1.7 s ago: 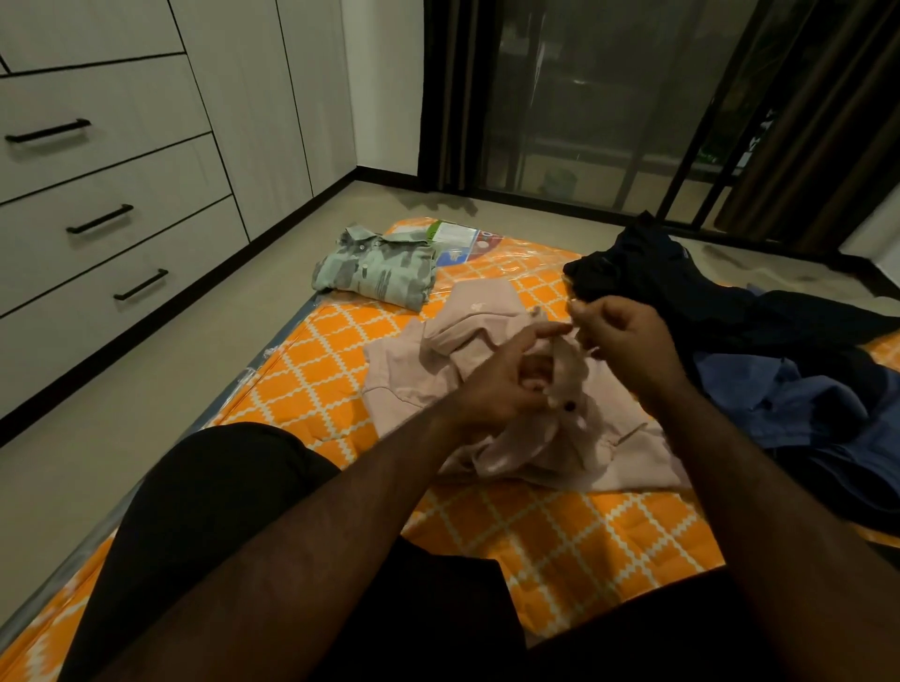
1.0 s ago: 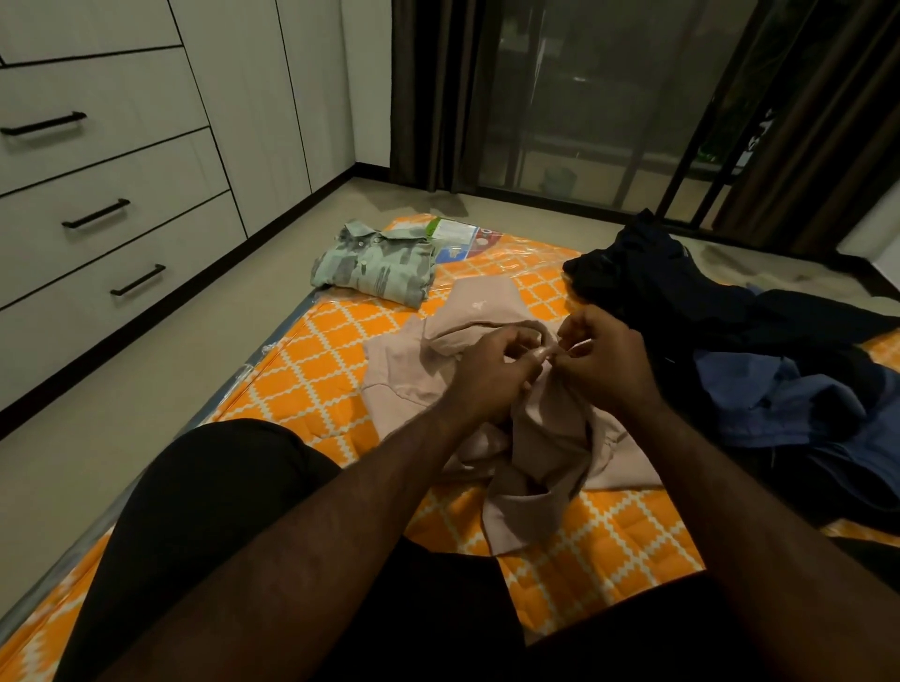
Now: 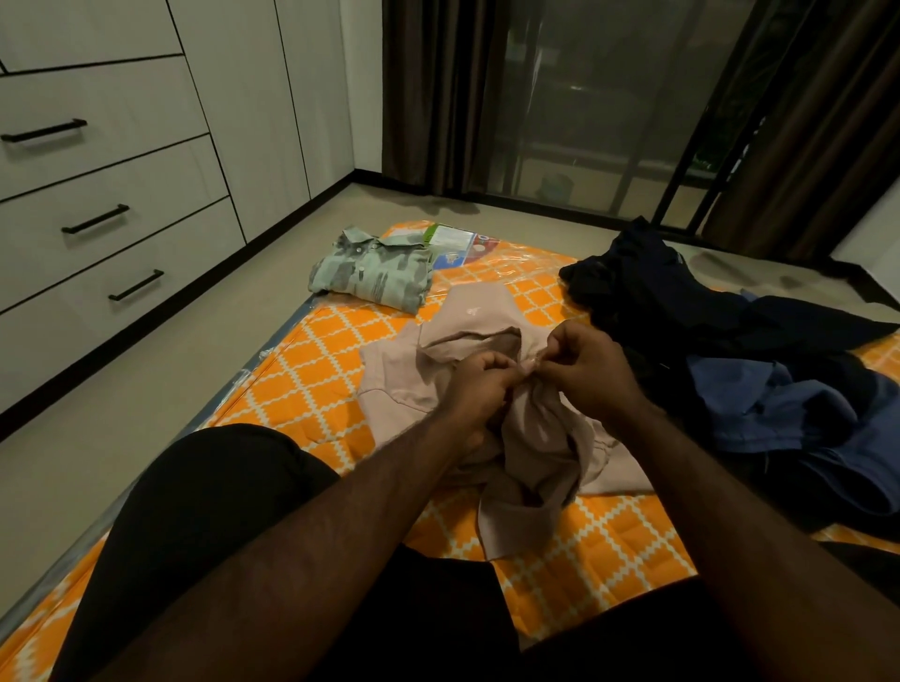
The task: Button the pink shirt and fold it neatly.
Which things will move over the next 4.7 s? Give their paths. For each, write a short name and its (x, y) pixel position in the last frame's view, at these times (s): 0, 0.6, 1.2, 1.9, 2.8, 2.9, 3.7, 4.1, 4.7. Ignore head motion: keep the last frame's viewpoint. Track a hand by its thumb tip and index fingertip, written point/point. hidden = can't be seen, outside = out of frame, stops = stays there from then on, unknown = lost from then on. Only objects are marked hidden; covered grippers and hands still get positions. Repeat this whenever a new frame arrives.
pink button-up shirt: (520, 418) (524, 418) (505, 408) (522, 431) (534, 443) (551, 448) (525, 429) stops
left hand: (533, 361)/(525, 372) (540, 362)/(559, 364) (473, 356)/(462, 352) (509, 343)/(502, 364) (538, 410)/(545, 400) (550, 431)/(556, 423) (461, 353)/(457, 353) (454, 366)/(450, 365) (499, 368)/(501, 340)
right hand: (538, 368)/(551, 359) (547, 336)/(543, 343) (531, 440)/(531, 439) (549, 425)/(548, 412) (538, 343)/(570, 343) (555, 351)/(583, 344) (592, 311)/(581, 357) (594, 369)/(583, 365) (586, 391)/(553, 353)

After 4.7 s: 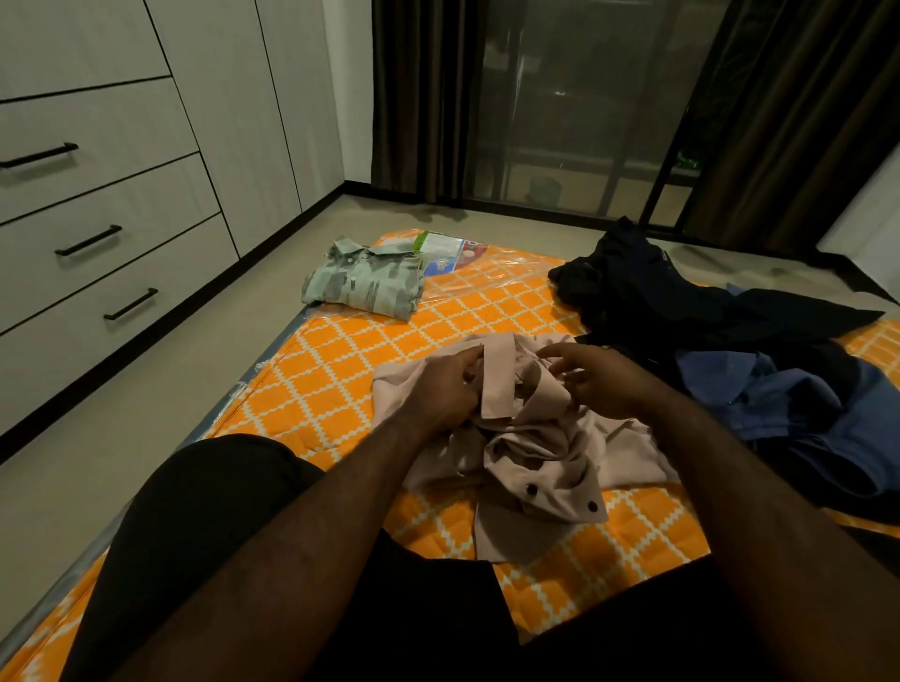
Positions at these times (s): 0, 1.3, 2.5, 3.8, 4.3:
pink button-up shirt: (520, 433) (503, 423) (495, 429) (547, 256) outside
left hand: (489, 370)/(490, 342) (418, 342)/(410, 335) (426, 387)/(404, 371) (396, 47)/(385, 55) outside
right hand: (575, 389)/(542, 353) (560, 378)/(570, 350) (552, 425)/(572, 398) (689, 66)/(691, 64) outside

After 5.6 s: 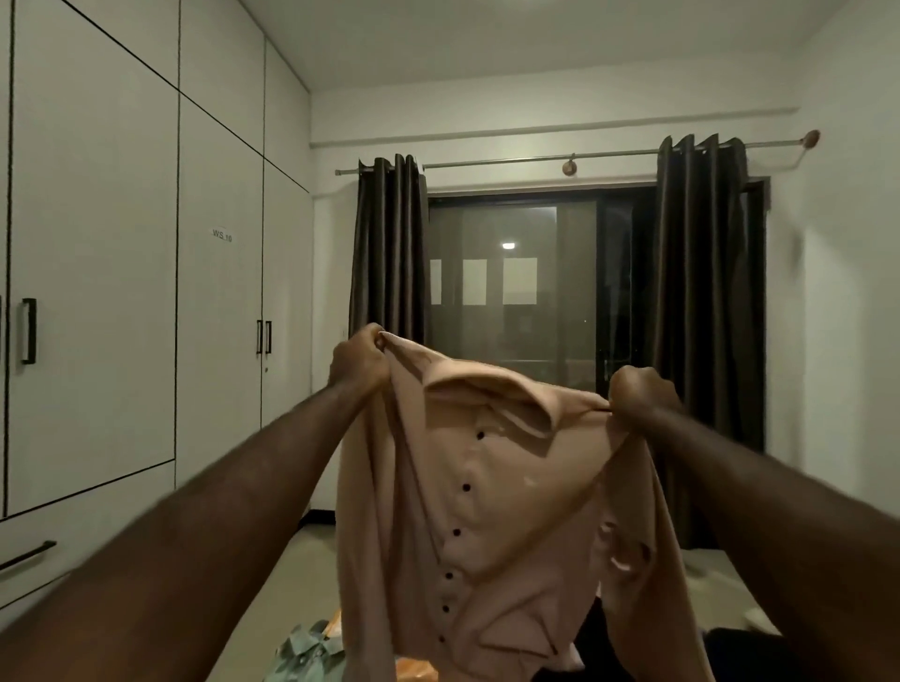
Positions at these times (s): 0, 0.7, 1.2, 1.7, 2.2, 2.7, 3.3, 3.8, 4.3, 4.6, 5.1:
pink button-up shirt: (485, 527) (463, 534) (462, 532) (448, 532) (444, 541) (449, 533) (447, 510) (449, 516) (435, 542) (426, 578) (441, 558)
left hand: (376, 345)/(387, 344) (361, 369)/(350, 389) (376, 378)/(384, 373) (368, 361)/(368, 366) (366, 361)/(368, 365) (365, 354)/(366, 357) (374, 331)/(376, 332) (393, 331)/(395, 333) (345, 385)/(336, 388) (348, 451)/(315, 440) (317, 428)/(316, 427)
right hand: (621, 389)/(619, 400) (595, 421)/(599, 408) (562, 386)/(551, 386) (571, 413)/(548, 410) (516, 411)/(514, 406) (521, 397)/(520, 393) (539, 403)/(540, 402) (559, 412)/(545, 411) (544, 405)/(553, 411) (533, 435)/(551, 445) (571, 429)/(563, 423)

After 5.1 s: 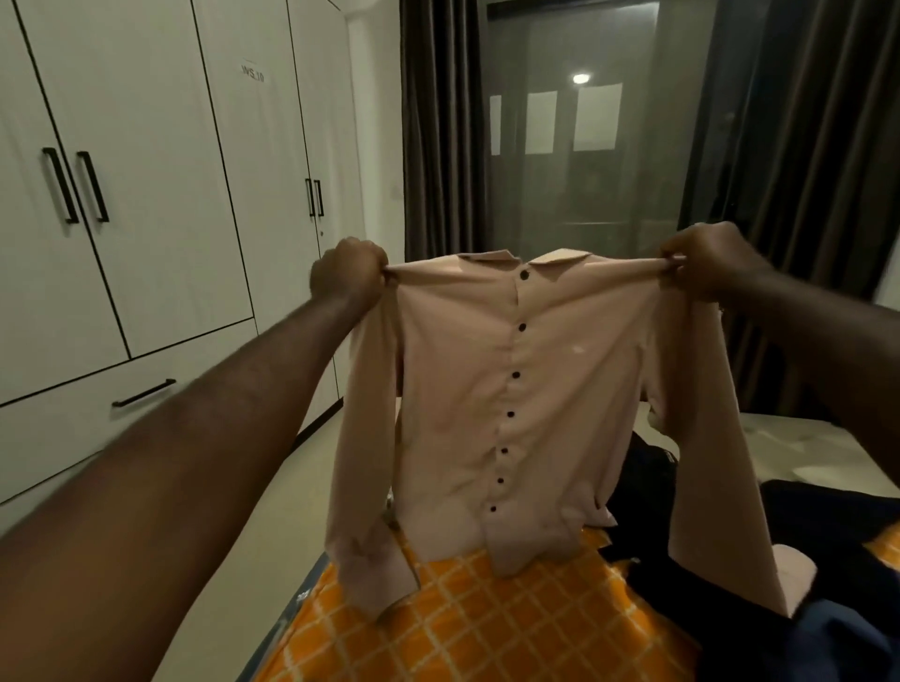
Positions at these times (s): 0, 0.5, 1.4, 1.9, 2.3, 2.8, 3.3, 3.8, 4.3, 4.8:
pink button-up shirt: (515, 401) (535, 332) (519, 339) (504, 372) (513, 356) (518, 343) (528, 300) (521, 514) (518, 568) (515, 568)
left hand: (382, 273)/(381, 273) (371, 227)/(384, 221) (348, 221)/(356, 214) (361, 246)/(358, 243) (372, 255)/(368, 250) (410, 241)/(407, 237) (390, 222)/(392, 216) (389, 538)/(387, 532) (389, 648)/(393, 619) outside/(479, 654)
right hand: (673, 274)/(663, 268) (699, 211)/(686, 206) (679, 239)/(666, 239) (661, 247)/(655, 244) (669, 218)/(670, 213) (650, 229)/(654, 227) (700, 202)/(697, 195) (673, 605)/(656, 604) (658, 673)/(643, 655) outside/(575, 638)

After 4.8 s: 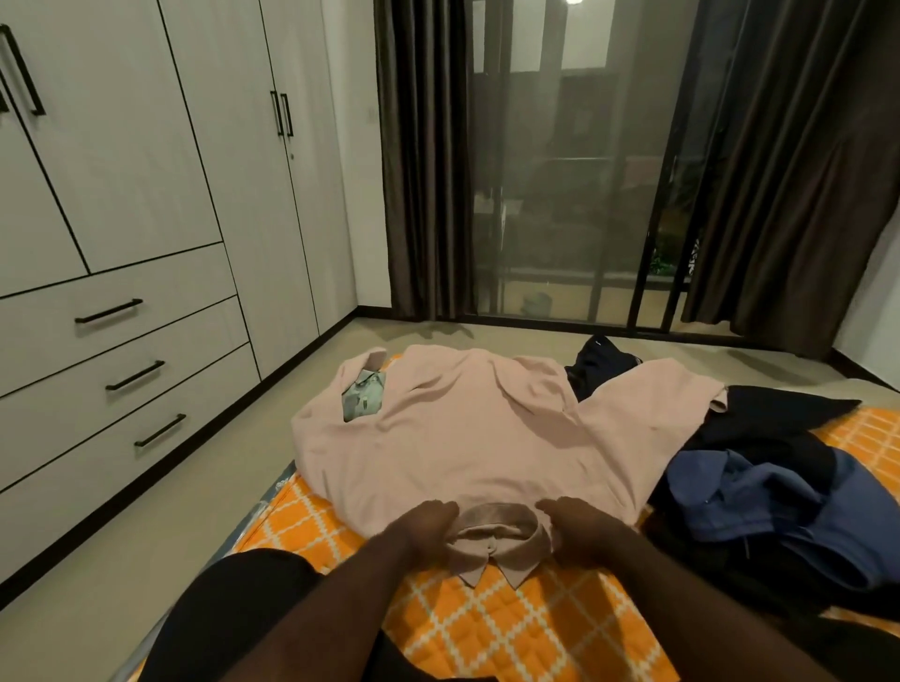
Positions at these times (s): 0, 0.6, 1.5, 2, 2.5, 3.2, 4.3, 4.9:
pink button-up shirt: (485, 447) (481, 450) (483, 456) (482, 446) (479, 450) (463, 449) (441, 459) (431, 468)
left hand: (456, 561)/(451, 521) (464, 565)/(452, 551) (521, 534)/(495, 538) (598, 536)/(577, 514) (584, 568)/(574, 548) (585, 548)/(544, 552) (538, 562)/(535, 576) (507, 533)/(521, 575)
right hand: (542, 550)/(540, 504) (552, 564)/(539, 539) (598, 512)/(584, 497) (634, 465)/(662, 462) (630, 466)/(633, 460) (580, 421)/(566, 417) (521, 372)/(517, 367) (467, 420)/(463, 432)

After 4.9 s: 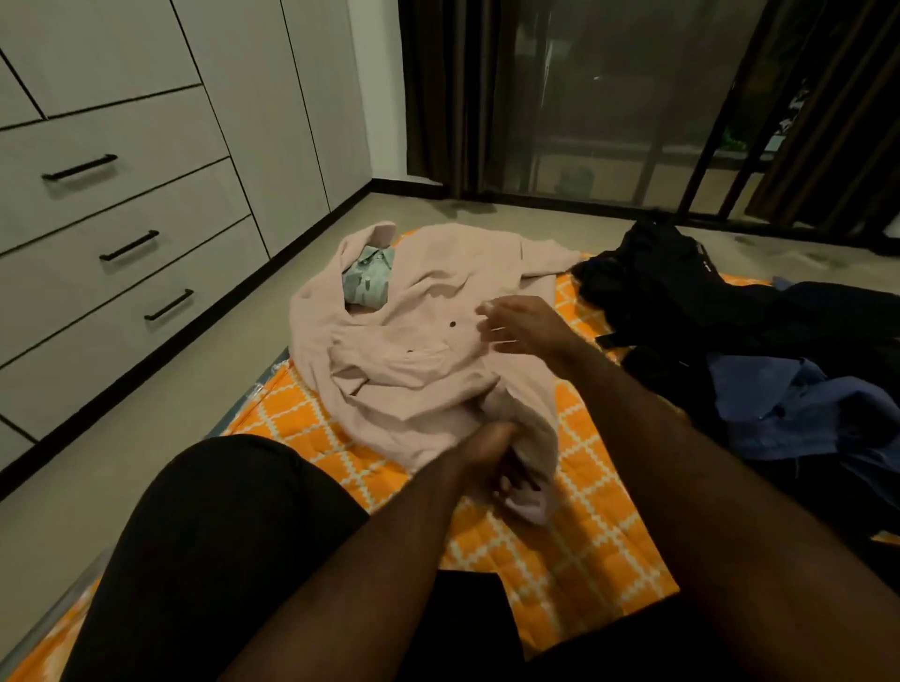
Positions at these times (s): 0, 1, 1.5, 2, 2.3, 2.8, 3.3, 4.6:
pink button-up shirt: (436, 359) (451, 349) (465, 342) (451, 351) (450, 357) (443, 348) (444, 331) (436, 359)
left hand: (518, 430)/(529, 473) (472, 395)/(422, 363) (514, 269)/(516, 274) (545, 272)/(541, 276) (545, 259)/(534, 258) (489, 253)/(491, 248) (512, 301)/(494, 321) (451, 426)/(447, 411)
right hand: (481, 306)/(476, 320) (566, 508)/(552, 496) (565, 304)/(557, 307) (559, 267)/(556, 268) (544, 260)/(555, 259) (498, 228)/(495, 206) (498, 279)/(501, 263) (497, 469)/(498, 422)

